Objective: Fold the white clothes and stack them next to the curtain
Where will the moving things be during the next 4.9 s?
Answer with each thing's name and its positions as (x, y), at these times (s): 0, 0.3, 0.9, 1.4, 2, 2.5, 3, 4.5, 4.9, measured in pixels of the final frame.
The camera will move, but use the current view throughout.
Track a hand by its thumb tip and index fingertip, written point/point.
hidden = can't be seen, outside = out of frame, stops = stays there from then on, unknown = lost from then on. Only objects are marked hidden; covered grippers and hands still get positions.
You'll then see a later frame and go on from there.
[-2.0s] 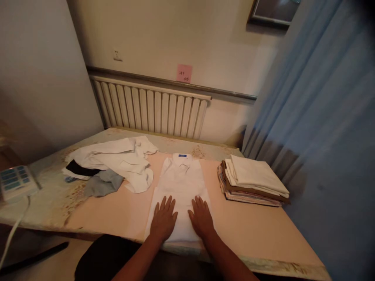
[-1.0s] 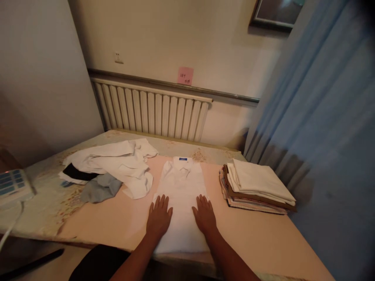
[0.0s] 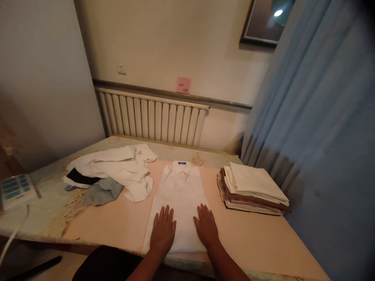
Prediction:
left hand: (173, 221)/(173, 210) (173, 221)/(173, 209) (173, 221)/(173, 210) (173, 221)/(173, 210) (172, 222)/(173, 210) (186, 229)/(188, 217) (178, 234)/(180, 219) (142, 256)/(159, 243) (170, 226)/(176, 215)

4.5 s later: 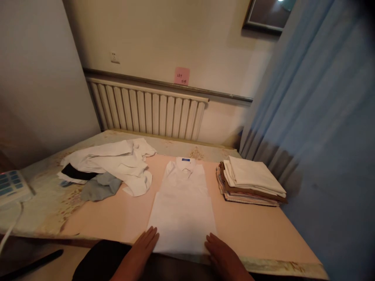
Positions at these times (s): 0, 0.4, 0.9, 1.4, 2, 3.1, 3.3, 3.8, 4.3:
white collared shirt: (183, 203) (185, 200) (185, 200) (184, 197) (183, 194) (177, 190) stops
left hand: (143, 248)/(160, 235) (170, 219)/(176, 208) (170, 203)/(173, 194) (172, 202)/(174, 193) (169, 200)/(172, 191) stops
right hand: (213, 252)/(203, 241) (196, 228)/(192, 214) (183, 174)/(182, 177) unknown

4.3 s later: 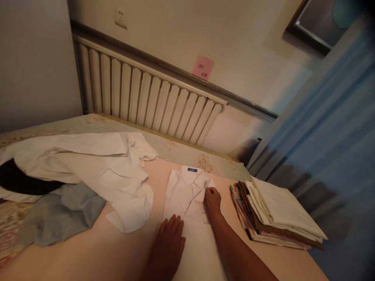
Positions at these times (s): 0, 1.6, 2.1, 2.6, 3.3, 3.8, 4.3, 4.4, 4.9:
white collared shirt: (193, 222) (193, 220) (194, 218) (194, 217) (195, 231) stops
right hand: (208, 189)/(205, 193) (190, 178)/(188, 178) unknown

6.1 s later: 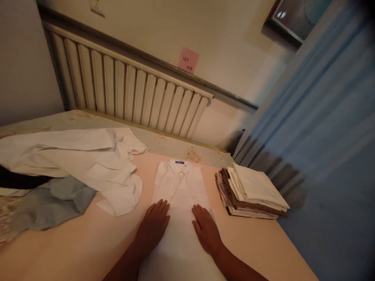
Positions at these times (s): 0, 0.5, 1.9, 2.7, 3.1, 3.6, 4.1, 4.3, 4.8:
left hand: (167, 216)/(170, 205) (167, 215)/(170, 206) (181, 232)/(184, 217) (182, 231)/(184, 217) (181, 231)/(183, 216) (197, 246)/(195, 228) (182, 254)/(185, 233) (178, 254)/(183, 234) (183, 265)/(185, 244)
right hand: (196, 221)/(191, 209) (196, 221)/(192, 209) (197, 220)/(193, 209) (207, 234)/(203, 220) (213, 244)/(209, 229) (213, 244)/(209, 230) (196, 264)/(195, 243) outside/(182, 260) outside/(206, 267)

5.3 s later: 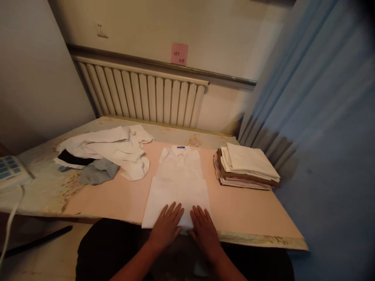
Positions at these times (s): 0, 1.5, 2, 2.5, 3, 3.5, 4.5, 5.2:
white collared shirt: (179, 185) (179, 185) (179, 184) (179, 185) (179, 185) (179, 186) (180, 196) (180, 206)
left hand: (178, 224)/(184, 209) (161, 222)/(165, 212) (156, 221)/(164, 211) (152, 220)/(160, 210) (148, 213)/(156, 200) (151, 197)/(160, 188) (153, 207)/(161, 198) (151, 218)/(157, 212)
right hand: (193, 228)/(190, 211) (200, 222)/(193, 216) (200, 214)/(197, 214) (203, 221)/(197, 214) (212, 217)/(204, 207) (204, 201)/(198, 194) (203, 207)/(198, 202) (206, 218)/(202, 219)

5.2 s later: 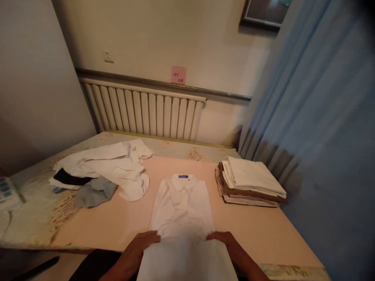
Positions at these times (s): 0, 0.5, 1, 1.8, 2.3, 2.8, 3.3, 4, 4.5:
white collared shirt: (183, 231) (185, 196) (184, 197) (182, 210) stops
right hand: (213, 246)/(209, 248) (205, 194)/(206, 196) (209, 199)/(210, 204) (211, 212)/(212, 215) (211, 212)/(212, 215) (211, 212)/(212, 216) (212, 211)/(212, 215) (186, 212)/(183, 200) (204, 213)/(203, 204)

